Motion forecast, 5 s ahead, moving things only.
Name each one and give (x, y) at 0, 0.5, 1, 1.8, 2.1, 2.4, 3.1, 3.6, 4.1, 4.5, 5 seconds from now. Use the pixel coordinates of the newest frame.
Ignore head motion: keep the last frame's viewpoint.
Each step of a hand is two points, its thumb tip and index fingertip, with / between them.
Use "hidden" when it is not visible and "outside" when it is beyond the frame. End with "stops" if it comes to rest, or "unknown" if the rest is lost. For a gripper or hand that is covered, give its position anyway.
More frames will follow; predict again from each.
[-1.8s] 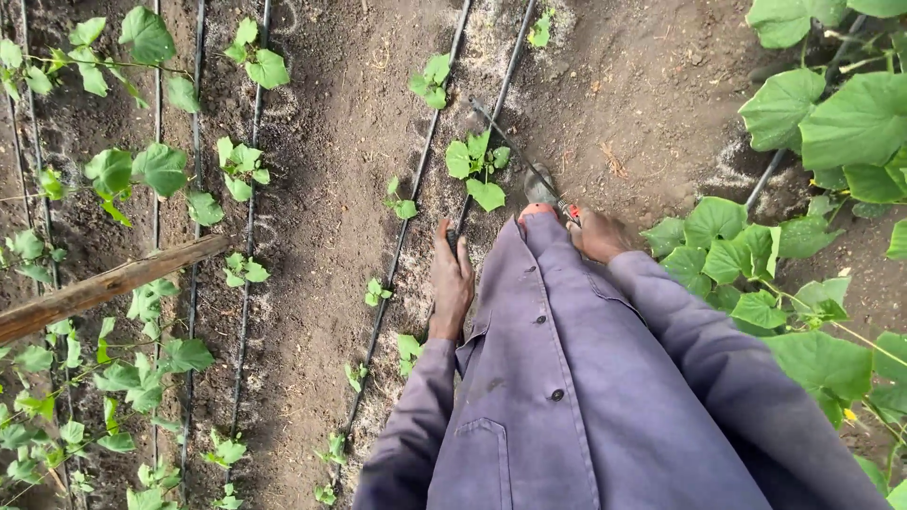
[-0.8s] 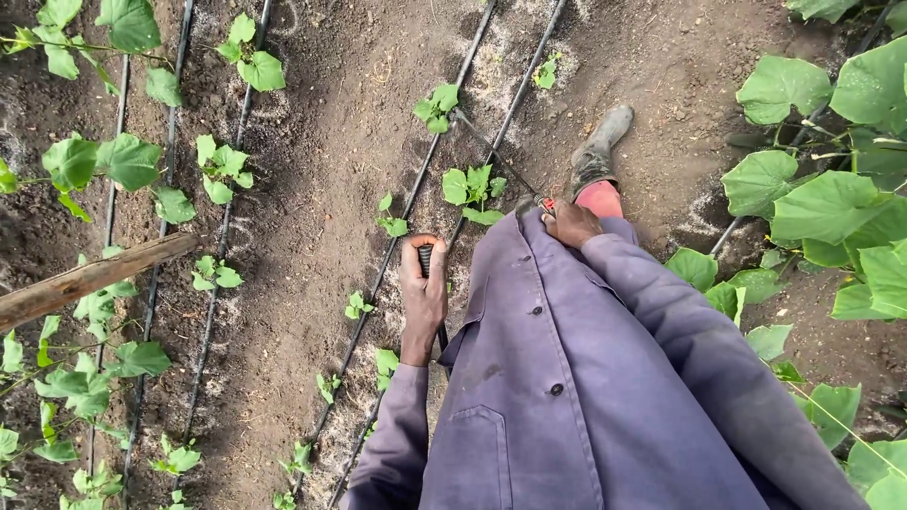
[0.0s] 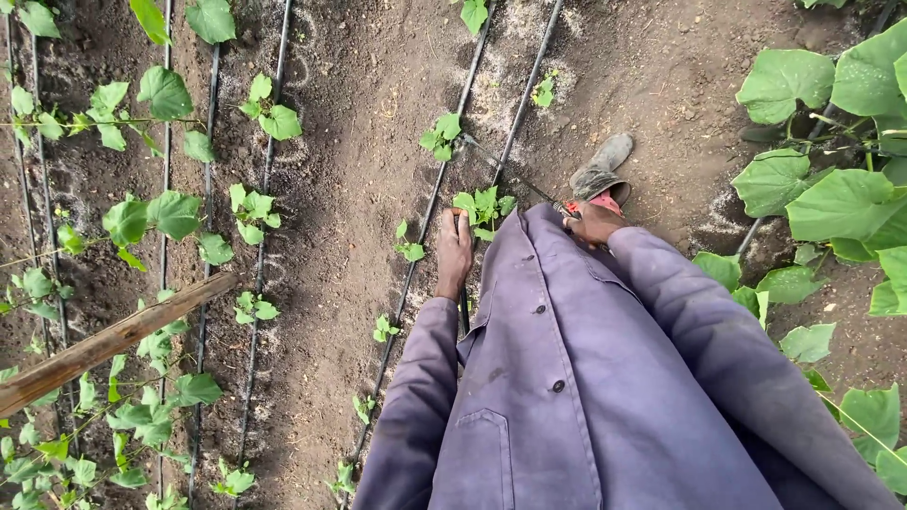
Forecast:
black spray wand with red trigger: (531, 187) (610, 173) (610, 172) (609, 152) (623, 137) (655, 86) outside outside (591, 4) (602, 7) (637, 3)
black sprayer pump lever: (456, 224) (464, 213) (477, 205) (480, 187) (506, 147) (534, 107) (586, 59) (571, 23) (547, 17) (548, 14) outside
left hand: (461, 214)/(466, 216) (474, 204)/(481, 207) (489, 195)/(491, 201) (490, 180)/(494, 188) (514, 136)/(520, 147) (544, 93)/(547, 108) (599, 53)/(588, 35) (581, 15)/(579, 2) (563, 6)/(560, 7) outside/(563, 8) outside
right hand: (566, 222)/(576, 213) (634, 225)/(646, 227) (631, 223)/(637, 224) (627, 197)/(633, 197) (645, 176)/(653, 172) (683, 126)/(686, 127) outside/(638, 44) (641, 49)/(645, 43) (619, 57)/(627, 55) (628, 55)/(634, 54) (672, 50)/(671, 58)

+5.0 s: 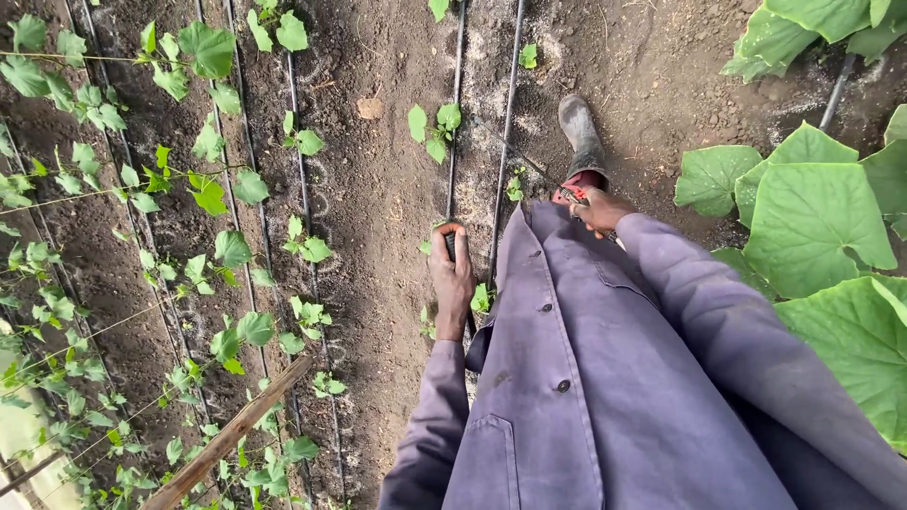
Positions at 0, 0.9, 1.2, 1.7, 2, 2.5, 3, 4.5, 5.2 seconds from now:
black spray wand with red trigger: (536, 169) (580, 136) (588, 126) (589, 121) (588, 115) (577, 84) (497, 26) outside outside
black sprayer pump lever: (449, 244) (429, 253) (420, 265) (448, 226) (448, 223) (437, 220) (417, 165) (389, 58) outside
left hand: (459, 235)/(462, 231) (438, 239)/(443, 240) (425, 254)/(434, 253) (454, 217)/(458, 217) (452, 214)/(459, 213) (443, 210)/(451, 214) (424, 153)/(432, 156) (395, 39)/(406, 42) outside
right hand: (570, 208)/(581, 200) (602, 185)/(616, 177) (611, 170)/(631, 159) (616, 165)/(625, 161) (619, 163)/(626, 159) (607, 141)/(624, 128) (544, 92)/(552, 67) (547, 23)/(561, 18) outside

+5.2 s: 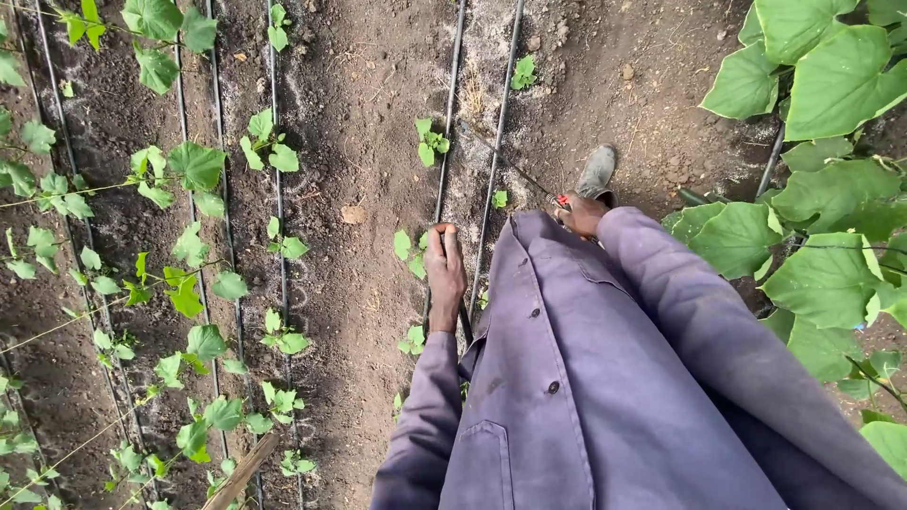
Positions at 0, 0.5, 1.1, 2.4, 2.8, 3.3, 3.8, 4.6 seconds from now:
black spray wand with red trigger: (530, 178) (585, 155) (592, 146) outside outside (512, 3) outside outside
black sprayer pump lever: (442, 241) (461, 222) (420, 272) (452, 172) (473, 102) (470, 97) (463, 85) (456, 73)
left hand: (450, 231)/(457, 232) (466, 214)/(475, 217) (424, 259)/(440, 263) (458, 156)/(475, 163) (477, 86)/(490, 99) (477, 82)/(485, 95) (466, 67)/(475, 79) (463, 55)/(471, 70)
right hand: (557, 212)/(565, 199) (602, 204)/(615, 199) (613, 189)/(622, 186) (572, 59)/(575, 32) (561, 49)/(571, 42) (557, 57)/(560, 34) (551, 34)/(560, 14) (555, 31)/(569, 27)

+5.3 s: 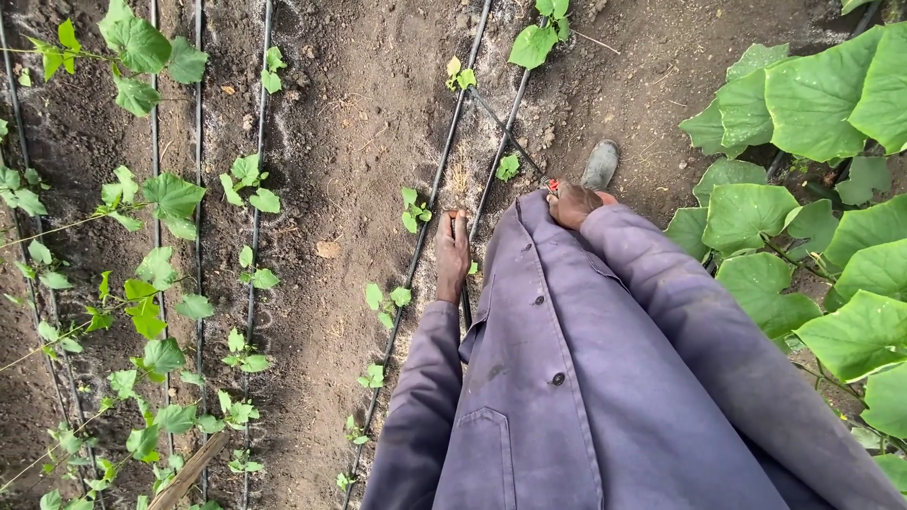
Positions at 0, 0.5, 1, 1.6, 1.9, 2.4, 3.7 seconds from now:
black spray wand with red trigger: (519, 147) (541, 160) (620, 137) (620, 130) (619, 136) (633, 134) (620, 39)
black sprayer pump lever: (452, 227) (459, 224) (454, 231) (496, 201) (507, 189) (503, 181) (481, 230)
left hand: (461, 214)/(466, 223) (469, 214)/(471, 222) (464, 218)/(474, 226) (509, 198)/(510, 189) (522, 182)/(522, 181) (513, 176)/(517, 178) (486, 217)/(486, 216)
right hand: (546, 198)/(558, 189) (573, 202)/(582, 192) (625, 203)/(640, 195) (623, 196)/(637, 182) (626, 203)/(640, 194) (649, 181)/(654, 177) (639, 97)/(649, 89)

